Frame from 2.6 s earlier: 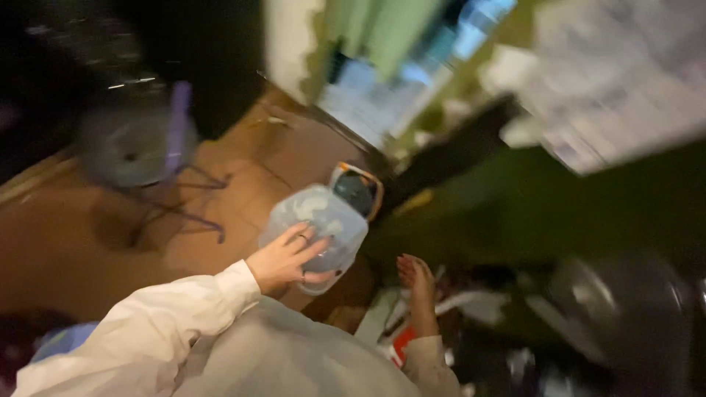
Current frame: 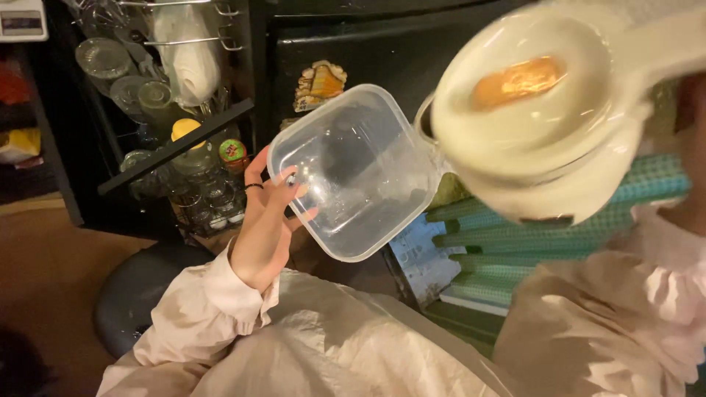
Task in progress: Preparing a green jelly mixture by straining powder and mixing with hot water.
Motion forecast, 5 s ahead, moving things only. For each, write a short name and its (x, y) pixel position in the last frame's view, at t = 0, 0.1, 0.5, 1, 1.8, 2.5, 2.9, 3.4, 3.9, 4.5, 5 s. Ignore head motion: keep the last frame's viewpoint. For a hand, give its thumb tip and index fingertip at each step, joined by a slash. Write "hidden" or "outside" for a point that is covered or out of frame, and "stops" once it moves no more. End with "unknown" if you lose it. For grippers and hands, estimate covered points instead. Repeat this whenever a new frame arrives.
clear square plastic container: (355, 172) (355, 174) (360, 186) (368, 191) (298, 192) (278, 183) (263, 221) (106, 340) outside outside outside
cream electric kettle: hidden (529, 139) (518, 166) (519, 164) (562, 29) outside outside hidden hidden hidden hidden
left hand: (287, 181)/(273, 151) (293, 183)/(277, 153) (308, 190)/(290, 165) (312, 185)/(300, 163) (253, 197)/(233, 180) (218, 206)/(198, 185) (196, 251)/(166, 207) outside/(66, 368) outside outside outside

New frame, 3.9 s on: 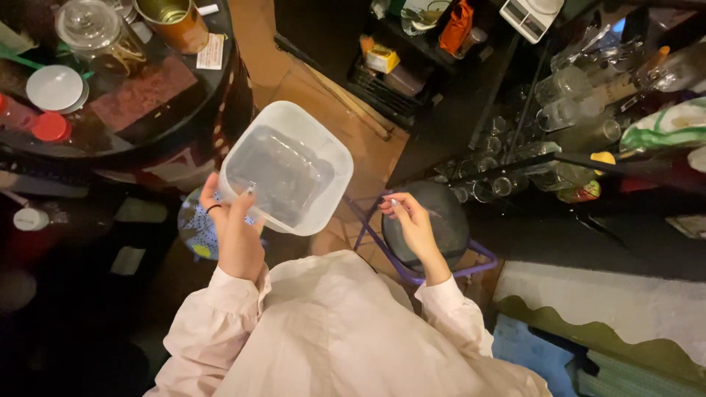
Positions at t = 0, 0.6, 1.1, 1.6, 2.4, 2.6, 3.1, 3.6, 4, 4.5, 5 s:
clear square plastic container: (287, 168) (305, 89) (305, 34) outside outside outside outside outside outside outside outside
white pitcher lid: hidden outside outside outside outside (486, 2) (471, 21) (480, 24) (483, 15) (465, 8) (456, 18)
left hand: (247, 197)/(221, 175) (258, 113)/(265, 96) (259, 45)/(234, 29) outside outside outside outside outside outside outside outside
right hand: (394, 203)/(386, 199) (390, 129)/(378, 133) (388, 100)/(376, 102) (371, 83)/(360, 83) outside (462, 13)/outside (447, 29)/(468, 4) (451, 21)/outside (455, 2)/outside outside/(515, 19) (481, 7)/(465, 25)

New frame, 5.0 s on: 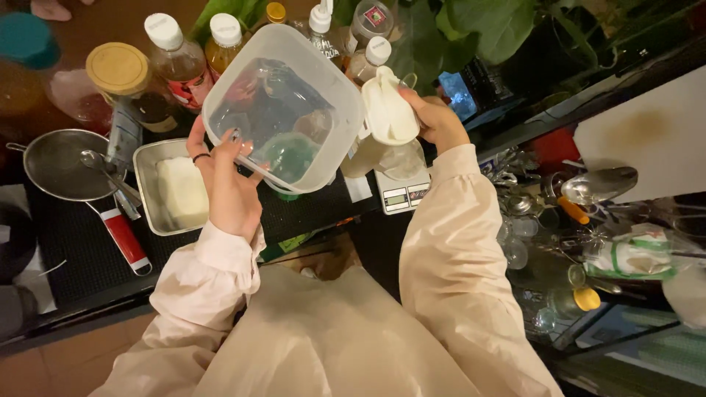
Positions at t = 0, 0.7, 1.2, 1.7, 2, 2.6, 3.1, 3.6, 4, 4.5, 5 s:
clear square plastic container: (284, 108) (287, 120) (288, 145) (318, 149) (366, 142) (409, 148) (257, 123) (143, 166) (92, 209) (78, 250) (47, 303)
white pitcher lid: (389, 108) (421, 171) (434, 244) (418, 269) (417, 272) (430, 257) (439, 160) (402, 112) (7, 285) stops
rectangular metal tray: (174, 186) (174, 186) (174, 186) (174, 186) (174, 186) (174, 186) (174, 186) (174, 186) (174, 186) (174, 186) (11, 182)
left hand: (233, 143)/(203, 119) (220, 121)/(188, 94) (268, 111)/(216, 73) (333, 123)/(280, 81) (367, 158)/(356, 92) (382, 191)/(415, 144) (176, 142)/(164, 122) (100, 223)/(119, 195) (50, 254)/(47, 237) (44, 247)/(59, 234) (41, 276)/(62, 267)
right hand: (402, 87)/(397, 102) (454, 138)/(456, 137) (458, 215)/(457, 210) (437, 231)/(435, 229) (431, 232)/(430, 232) (430, 221)/(429, 212) (419, 164)/(423, 155) (412, 126)/(414, 109) (371, 164)/(372, 153) (228, 170)/(232, 180) (217, 195)/(221, 199)

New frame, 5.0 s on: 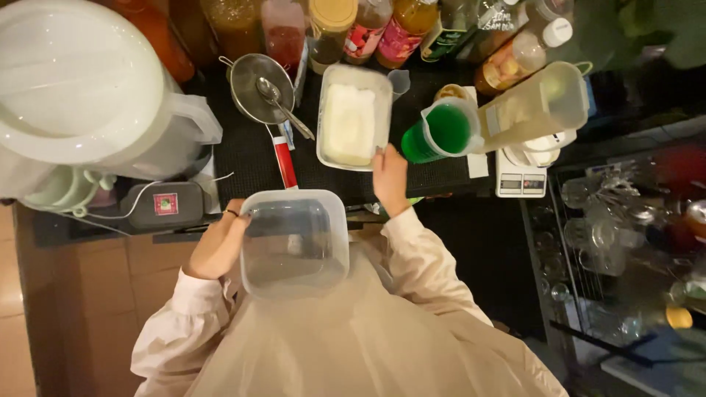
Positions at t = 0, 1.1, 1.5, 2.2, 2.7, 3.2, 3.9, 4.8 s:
clear square plastic container: (295, 241) (320, 161) (325, 189) stops
rectangular metal tray: (354, 117) (371, 142) (310, 160) (148, 293) (149, 279) (99, 304) (94, 298) (50, 297)
metal spoon: (281, 105) (281, 105) (281, 105) (281, 105) (281, 105) (282, 105) (315, 78) (314, 107)
metal spoon: (284, 107) (284, 107) (284, 107) (284, 107) (284, 107) (284, 107) (318, 81) (317, 108)
left hand: (243, 215)/(248, 209) (287, 148)/(281, 154) (265, 199)/(266, 180) (191, 255)/(189, 244) (201, 237)/(198, 230) (206, 237)/(200, 231) (211, 236)/(206, 228) (204, 248)/(197, 241)
right hand: (379, 150)/(380, 154) (414, 170)/(411, 169) (379, 173)/(376, 169) (372, 177)/(375, 173) (328, 133)/(330, 127) (315, 115)/(311, 111) (364, 97)/(366, 91) (339, 105)/(345, 101)

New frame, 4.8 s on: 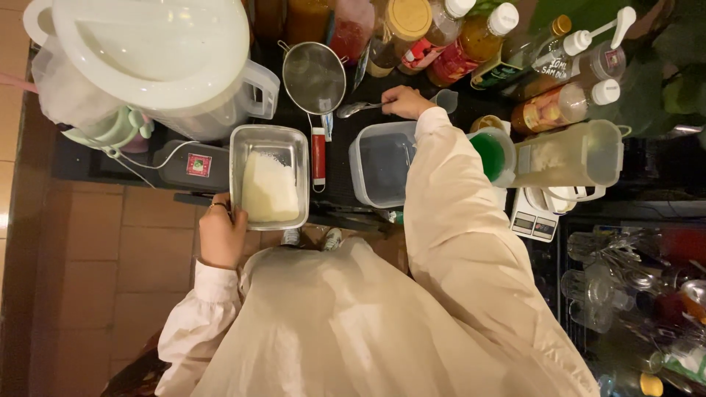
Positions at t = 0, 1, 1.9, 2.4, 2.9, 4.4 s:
rectangular metal tray: (269, 176) (278, 192) (379, 111) (399, 104) (402, 120) (407, 119)
mesh strainer with red handle: (314, 78) (345, 84) (436, 153) (425, 159) (421, 161) (414, 162)
metal spoon: (362, 107) (398, 116) stops
metal spoon: (364, 108) (402, 120) stops
left hand: (239, 208)/(234, 200) (236, 222)/(227, 214) (320, 143)/(307, 147) (349, 126)/(344, 122) (349, 143)/(348, 139) (351, 136)/(350, 144)
right hand: (383, 111)/(388, 110) (321, 155)/(346, 144) (392, 223)/(398, 208) (382, 229)/(385, 212) stops

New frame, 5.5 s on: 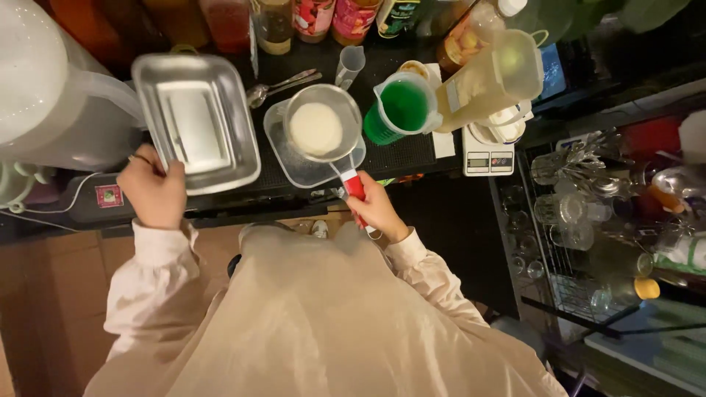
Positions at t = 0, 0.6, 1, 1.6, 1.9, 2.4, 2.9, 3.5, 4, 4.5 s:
rectangular metal tray: (196, 124) (219, 165) (205, 142) (214, 135) stops
mesh strainer with red handle: (322, 124) (326, 126) (320, 131) (324, 130) (311, 135) (318, 133) (320, 138) (314, 155) (311, 146) (317, 140)
metal spoon: (280, 85) (280, 85) (280, 85) (280, 85) (280, 85) (280, 85) (280, 85) (281, 96) (276, 91) (241, 57)
left hand: (172, 161)/(164, 176) (196, 188)/(188, 196) (191, 162)/(180, 176) (186, 188)/(187, 194) (212, 192)/(219, 199) (281, 163)/(276, 167) (250, 105)/(238, 117) (273, 102)/(271, 96) (276, 115)/(266, 112) (242, 62)/(241, 55)
right hand: (348, 201)/(345, 185) (353, 204)/(351, 190) (347, 208)/(347, 195) (351, 209)/(349, 197) (347, 210)/(346, 195) (344, 210)/(345, 200) (347, 210)/(346, 200) (350, 221)/(345, 208) (348, 213)/(342, 198) (351, 210)/(347, 198)

